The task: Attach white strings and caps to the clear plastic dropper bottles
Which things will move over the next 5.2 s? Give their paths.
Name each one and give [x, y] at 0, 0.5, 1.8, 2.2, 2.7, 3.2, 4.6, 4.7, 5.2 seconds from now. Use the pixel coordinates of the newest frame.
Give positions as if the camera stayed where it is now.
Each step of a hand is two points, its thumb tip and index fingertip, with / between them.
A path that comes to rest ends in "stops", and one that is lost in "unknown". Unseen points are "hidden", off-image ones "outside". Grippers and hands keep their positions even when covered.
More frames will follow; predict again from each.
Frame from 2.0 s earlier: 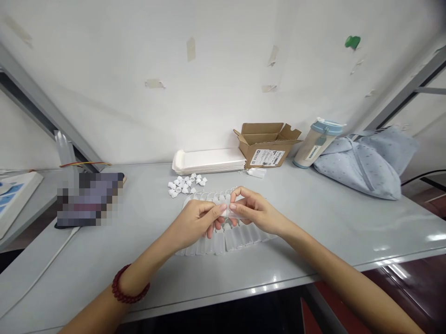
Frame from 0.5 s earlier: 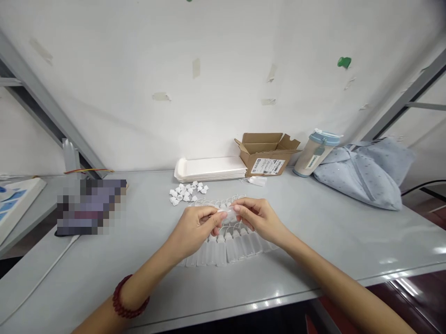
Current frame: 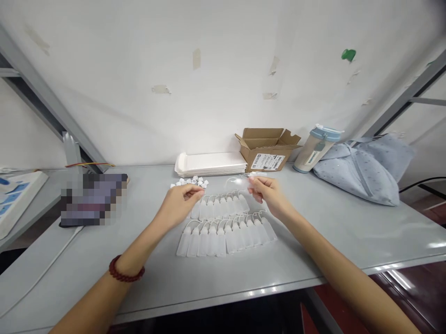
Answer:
clear dropper bottle with white cap: [245, 185] [229, 205] [254, 179] [255, 177] [257, 177] stops
clear dropper bottle with string: [243, 203] [243, 203] [243, 203] [243, 203] [243, 203] [244, 204] [228, 206] stops
small white cap: hidden hidden hidden hidden [188, 186] [197, 189] [216, 198] [217, 200] [221, 203]
left hand: [208, 192]/[207, 196] [226, 201]/[222, 218] [195, 192]/[199, 193] [193, 192]/[196, 191] [188, 189]/[189, 184] [198, 193]/[196, 187] [217, 201]/[218, 195] [218, 202]/[220, 196] [222, 205]/[220, 203]
right hand: [249, 178]/[251, 192] [234, 200]/[230, 203] [255, 182]/[253, 178] [259, 183]/[257, 179] [262, 184]/[260, 180] [243, 203]/[254, 206] [227, 212]/[227, 214] [228, 211]/[227, 215] [230, 201]/[231, 213]

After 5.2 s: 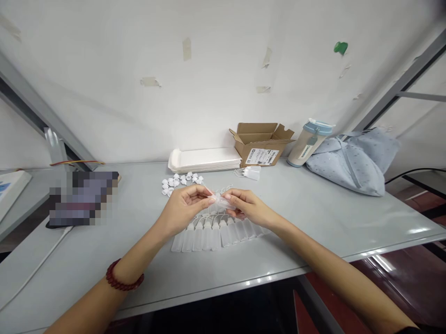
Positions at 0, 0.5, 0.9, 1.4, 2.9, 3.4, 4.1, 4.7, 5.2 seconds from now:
small white cap: [215, 198] [214, 197] [217, 204] [214, 202] [218, 204] [219, 206] [219, 203] stops
left hand: [217, 199]/[214, 198] [217, 200]/[216, 195] [218, 202]/[214, 208] [220, 202]/[211, 213] [223, 208]/[223, 207] [224, 209]/[215, 221] [221, 208]/[222, 214] [219, 199]/[219, 217] [223, 207]/[216, 221]
right hand: [224, 195]/[225, 207] [228, 192]/[222, 201] [226, 193]/[222, 201] [224, 197]/[223, 203] [228, 194]/[231, 200] [228, 197]/[231, 201] [228, 194]/[231, 199] [224, 205]/[223, 198] [229, 197]/[227, 204]

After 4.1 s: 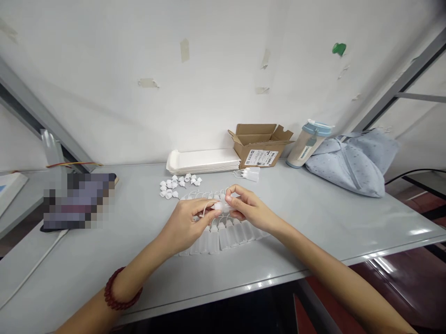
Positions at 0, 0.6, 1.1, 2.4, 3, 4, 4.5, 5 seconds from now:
clear dropper bottle with string: [225, 205] [225, 202] [225, 204] [248, 175] [252, 178] stops
small white cap: [217, 206] [214, 203] [216, 205] [241, 174] [245, 179] stops
clear dropper bottle with string: hidden hidden hidden [231, 201] [231, 201] [233, 200] [233, 196] [221, 206]
small white cap: hidden hidden hidden [176, 194] [176, 194] [179, 188] [191, 188] [207, 194]
left hand: [219, 210]/[220, 217] [217, 201]/[217, 219] [221, 209]/[214, 224] [175, 188]/[175, 189] [173, 191]/[176, 188] [179, 190]/[182, 188] [193, 190]/[191, 186] [210, 195]/[212, 192]
right hand: [226, 197]/[229, 202] [222, 207]/[222, 200] [227, 199]/[225, 206] [252, 176]/[246, 173] [251, 182]/[250, 179] [234, 200]/[231, 206] [234, 194]/[229, 196] [222, 213]/[219, 215]

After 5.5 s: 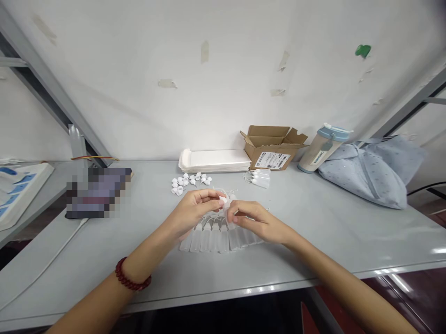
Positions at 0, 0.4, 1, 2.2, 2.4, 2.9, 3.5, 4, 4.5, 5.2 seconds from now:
left hand: [226, 201]/[227, 199] [224, 199]/[223, 197] [224, 197]/[221, 207] [228, 207]/[226, 203] [230, 209]/[228, 204] [233, 213]/[230, 212] [228, 204]/[228, 204] [231, 208]/[230, 203] [228, 210]/[226, 214] [231, 210]/[222, 222]
right hand: [234, 216]/[232, 224] [237, 204]/[233, 212] [235, 203]/[231, 211] [238, 198]/[235, 203] [237, 197]/[234, 200] [236, 198]/[232, 202] [235, 205]/[228, 203] [236, 200]/[240, 217] [232, 209]/[229, 206] [233, 207]/[232, 207]

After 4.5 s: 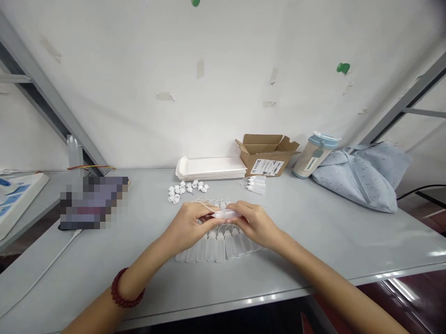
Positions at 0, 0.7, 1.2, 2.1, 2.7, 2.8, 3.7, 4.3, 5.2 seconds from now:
clear dropper bottle with string: [229, 214] [231, 213] [230, 214] [233, 212] [234, 213] [233, 213] [236, 208] [260, 191] [265, 193]
small white cap: [217, 214] [219, 214] [222, 213] [225, 211] [226, 214] [225, 216] [228, 210] [251, 191] [256, 191]
left hand: [224, 218]/[222, 222] [227, 218]/[219, 230] [227, 217]/[221, 221] [225, 211]/[223, 220] [227, 219]/[223, 223] [225, 218]/[223, 221] [226, 212]/[223, 225] [177, 181]/[180, 183] [176, 190]/[177, 190]
right hand: [228, 217]/[225, 214] [229, 214]/[229, 215] [229, 210]/[236, 220] [233, 204]/[230, 213] [232, 205]/[243, 220] [232, 204]/[246, 219] [235, 205]/[240, 219] [256, 189]/[258, 190] [260, 191]/[270, 189]

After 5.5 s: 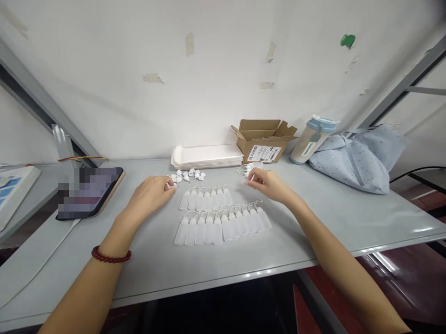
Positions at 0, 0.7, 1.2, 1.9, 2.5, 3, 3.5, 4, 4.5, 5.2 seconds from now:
small white cap: [172, 186] [170, 192] [205, 186] [214, 196] [218, 197] [219, 201] [216, 196] [215, 194] [217, 197] [221, 199]
left hand: [173, 187]/[173, 188] [170, 194]/[168, 198] [208, 187]/[207, 187] [219, 199]/[216, 199] [221, 195]/[217, 212] [224, 202]/[224, 207] [220, 195]/[216, 210] [219, 192]/[218, 207] [220, 197]/[218, 212] [223, 200]/[218, 215]
right hand: [247, 182]/[250, 182] [230, 202]/[227, 201] [225, 203]/[223, 202] [227, 201]/[226, 208] [229, 194]/[232, 198] [229, 193]/[231, 197] [226, 198]/[222, 194] [228, 196]/[224, 192] [229, 194]/[227, 195] [231, 186]/[230, 197]

